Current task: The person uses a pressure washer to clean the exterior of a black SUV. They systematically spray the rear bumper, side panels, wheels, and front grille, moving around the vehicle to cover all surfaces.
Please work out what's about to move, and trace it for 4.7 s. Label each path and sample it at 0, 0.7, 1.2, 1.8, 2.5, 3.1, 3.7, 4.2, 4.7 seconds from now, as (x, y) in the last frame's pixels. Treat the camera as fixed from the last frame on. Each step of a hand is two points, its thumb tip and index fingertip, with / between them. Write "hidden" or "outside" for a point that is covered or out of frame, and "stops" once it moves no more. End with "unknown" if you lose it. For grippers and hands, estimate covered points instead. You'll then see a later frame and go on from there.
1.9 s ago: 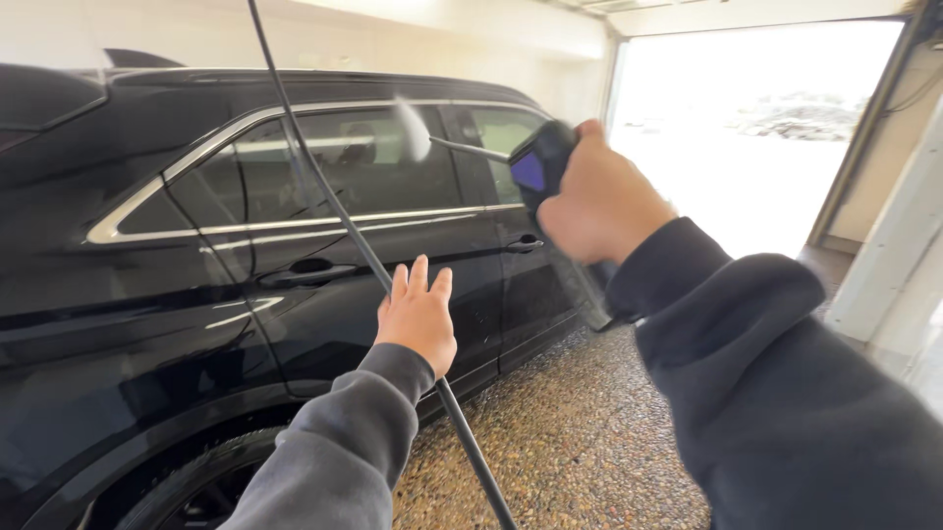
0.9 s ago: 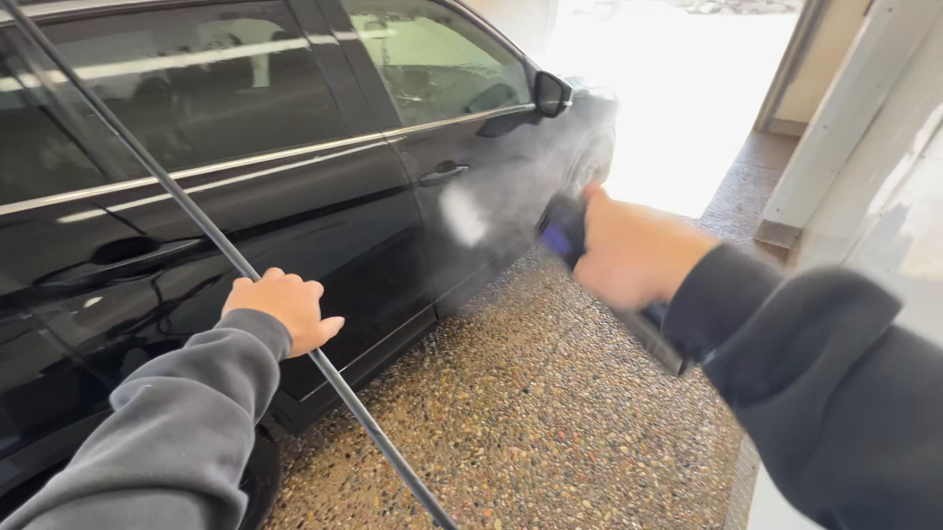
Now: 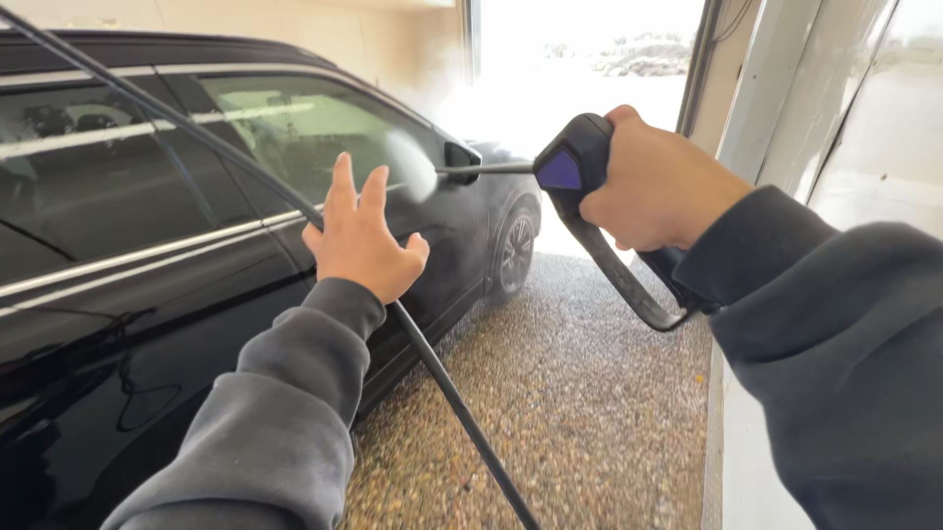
black and purple pressure washer spray gun: (570, 166) outside (599, 88) (646, 92) (606, 59) (612, 92) (638, 120) (636, 115) (627, 181)
black pressure washer hose: (395, 309) (393, 131) (437, 130) (488, 127) (519, 134) (523, 150) (522, 174) (524, 172) (550, 187)
left hand: (420, 243)/(382, 168) (475, 142)/(445, 81) (492, 142)/(474, 99) (532, 137)/(521, 107) (515, 106)/(507, 71) (516, 127)/(509, 87) (513, 153)/(505, 116) (515, 152)/(509, 114) (538, 162)/(537, 132)
right hand: (604, 209)/(618, 150) (606, 19)/(617, 10) (611, 112)/(616, 72) (655, 120)/(663, 87) (614, 77)/(614, 45) (620, 109)/(622, 84) (652, 136)/(646, 110) (646, 131)/(641, 107) (638, 190)/(631, 171)

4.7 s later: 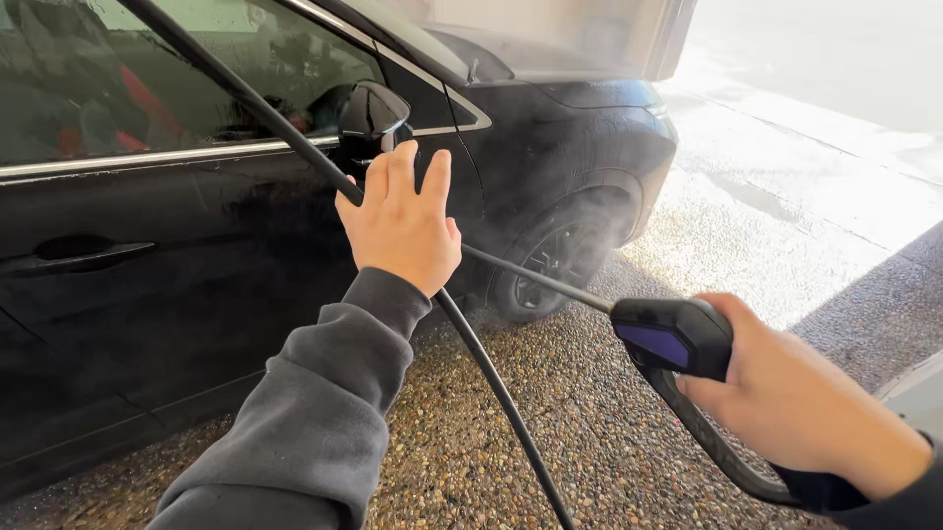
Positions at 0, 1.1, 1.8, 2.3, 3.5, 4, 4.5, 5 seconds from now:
black and purple pressure washer spray gun: (666, 336) (679, 295) (724, 258) (734, 242) (728, 205) (690, 226) (675, 224) (675, 222)
black pressure washer hose: (442, 297) (524, 319) (598, 307) (622, 281) (703, 216) (651, 175) (694, 231) (693, 238)
left hand: (445, 224)/(441, 155) (537, 264)/(558, 191) (607, 250)/(630, 193) (627, 230)/(637, 191) (693, 171)/(690, 178) (690, 195)/(689, 196) (687, 185)/(689, 177) (682, 191)/(685, 166)
right hand: (676, 384)/(700, 306) (682, 325)/(712, 287) (725, 287)/(757, 254) (745, 268)/(765, 233) (743, 223)/(740, 203) (705, 238)/(702, 223) (691, 238)/(689, 225) (692, 228)/(688, 223)

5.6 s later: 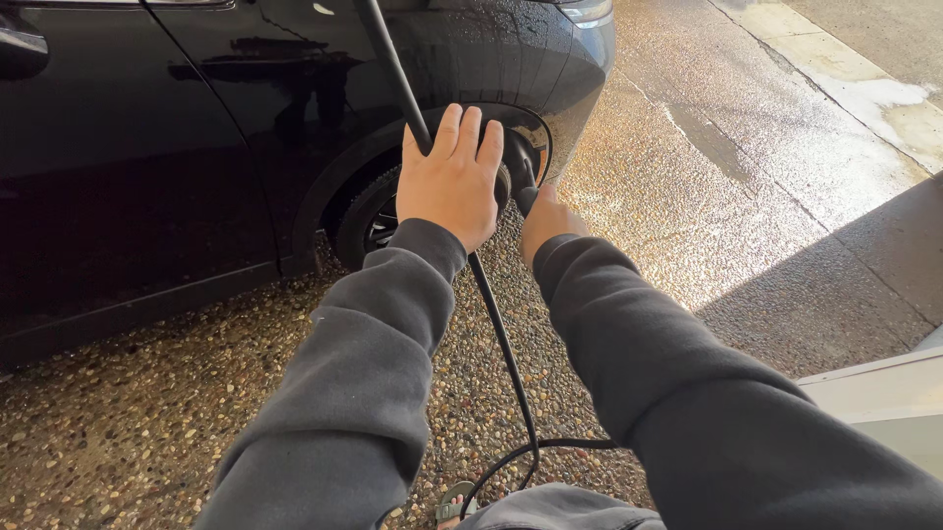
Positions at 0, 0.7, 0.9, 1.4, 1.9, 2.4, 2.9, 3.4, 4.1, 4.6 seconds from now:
black and purple pressure washer spray gun: (528, 200) (553, 198) (574, 180) (581, 174) (622, 147) (645, 114) (512, 134) (497, 148) (478, 179) (437, 202)
black pressure washer hose: (476, 265) (480, 266) (485, 261) (502, 243) (482, 214) (334, 166) (398, 180) (462, 182) (428, 221) (357, 181)
left hand: (481, 178)/(492, 120) (490, 178)/(494, 124) (488, 184)/(500, 128) (495, 170)/(508, 113) (462, 160)/(456, 84) (440, 206)/(403, 130) (461, 194)/(444, 156) (514, 203)/(498, 165) (476, 227)/(467, 202) (419, 198)/(412, 181)
right hand: (536, 228)/(547, 203) (560, 225)/(575, 193) (582, 213)/(597, 183) (589, 201)/(605, 175) (636, 164)/(645, 139) (670, 130)/(641, 84) (536, 155)/(513, 124) (521, 168)/(497, 136) (502, 196)/(478, 161) (455, 221)/(444, 190)

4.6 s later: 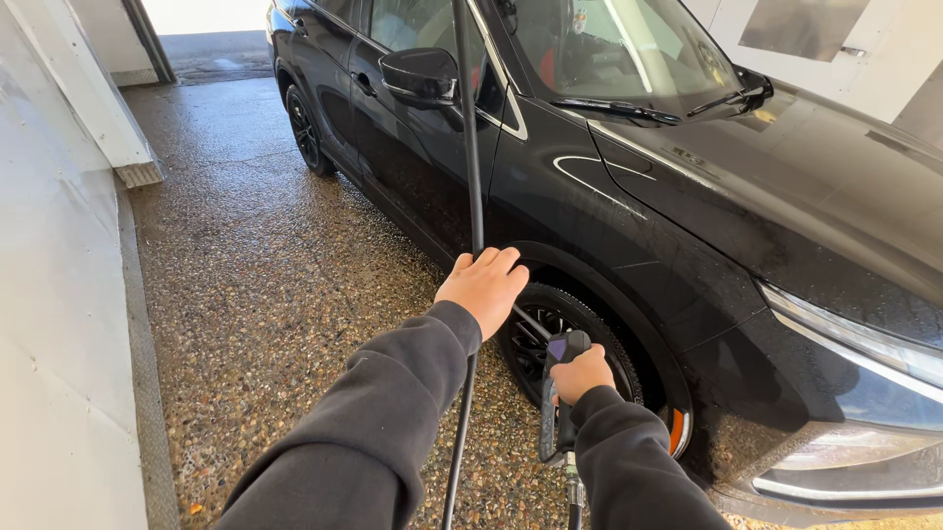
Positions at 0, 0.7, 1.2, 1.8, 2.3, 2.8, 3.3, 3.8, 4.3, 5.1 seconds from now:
black and purple pressure washer spray gun: (566, 350) (536, 330) (538, 320) (528, 327) (535, 329) (532, 328) (530, 323) (529, 323) (529, 324) (605, 449)
black pressure washer hose: (477, 246) (476, 222) (445, 315) (434, 317) (435, 319) (434, 317) (420, 317) (423, 320) (423, 321) (461, 337)
left hand: (502, 291)/(512, 281) (499, 263)/(508, 255) (484, 259)/(500, 246) (473, 265)/(494, 250) (471, 269)/(492, 253) (471, 270)/(492, 255) (464, 267)/(483, 250) (465, 269)/(484, 254) (463, 272)/(483, 255) (491, 297)/(521, 281)
right hand: (557, 370)/(587, 356) (521, 347)/(539, 350) (525, 338)/(544, 337) (514, 337)/(543, 346) (519, 340)/(547, 346) (518, 340)/(544, 344) (514, 335)/(540, 340) (516, 335)/(541, 335) (517, 339)/(547, 339) (579, 465)/(614, 456)

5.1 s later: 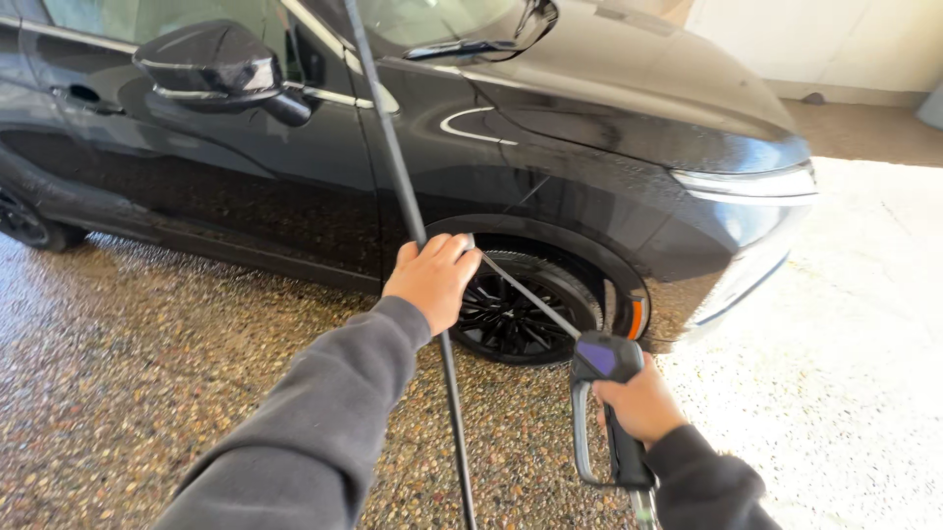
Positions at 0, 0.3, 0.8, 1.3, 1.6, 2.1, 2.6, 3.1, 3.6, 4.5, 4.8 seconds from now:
black and purple pressure washer spray gun: (606, 359) (618, 414) (772, 440) outside (796, 234) (506, 37) outside outside outside outside outside
black pressure washer hose: (443, 339) (420, 355) (499, 230) (514, 224) (435, 171) (299, 165) outside outside (334, 224) (487, 270) (578, 264)
left hand: (451, 283)/(475, 253) (424, 300)/(449, 265) (549, 286)/(566, 247) (592, 307)/(599, 233) (492, 232)/(503, 170) (365, 204)/(372, 155) (220, 95)/(220, 21) (211, 95)/(211, 28) (320, 135)/(328, 112) (501, 179)/(501, 155) (619, 173)/(623, 136)
right hand: (596, 385)/(613, 360) (609, 448)/(618, 413) (744, 457)/(747, 384) (886, 381)/(924, 331) (772, 286)/(802, 230) (542, 143)/(534, 93) (603, 63)/(604, 68) outside (662, 67)/(679, 46) outside outside

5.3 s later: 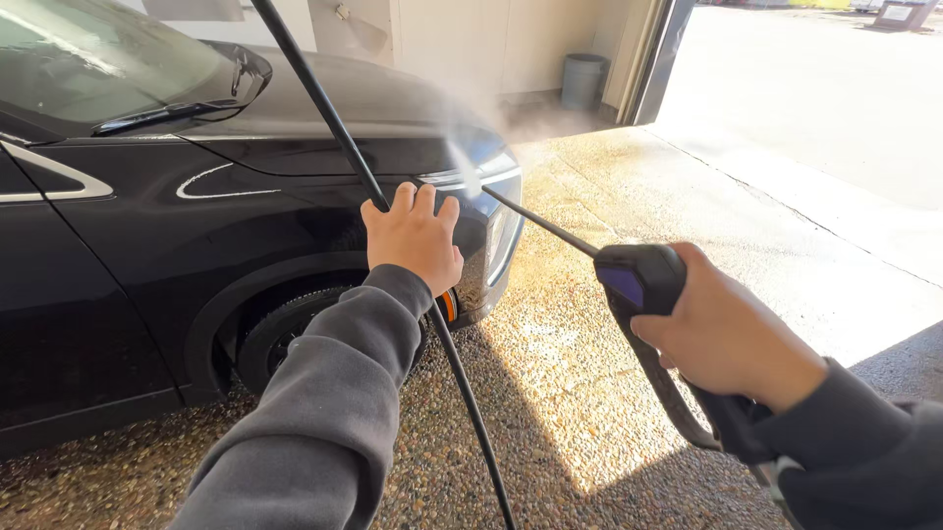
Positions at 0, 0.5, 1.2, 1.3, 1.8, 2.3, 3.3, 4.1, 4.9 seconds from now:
black and purple pressure washer spray gun: (637, 280) (631, 330) (558, 299) (564, 299) (563, 305) (560, 300) (533, 328) (436, 287) (398, 274)
black pressure washer hose: (436, 317) (425, 337) (412, 355) (399, 368) (412, 386) (435, 371) (426, 391) (401, 404) (319, 409)
left hand: (450, 250)/(447, 208) (447, 255)/(442, 206) (407, 248)/(411, 208) (366, 252)/(355, 214) (369, 251)/(364, 258) (399, 247)/(388, 250) (385, 249)/(365, 250) (362, 261)/(333, 254) (323, 244)/(306, 229)
right hand: (635, 325)/(653, 266) (629, 379)/(652, 318) (562, 337)/(583, 284) (567, 337)/(589, 282) (568, 342)/(589, 290) (565, 337)/(588, 290) (540, 358)/(556, 318) (446, 310)/(454, 288) (396, 296)/(425, 281)

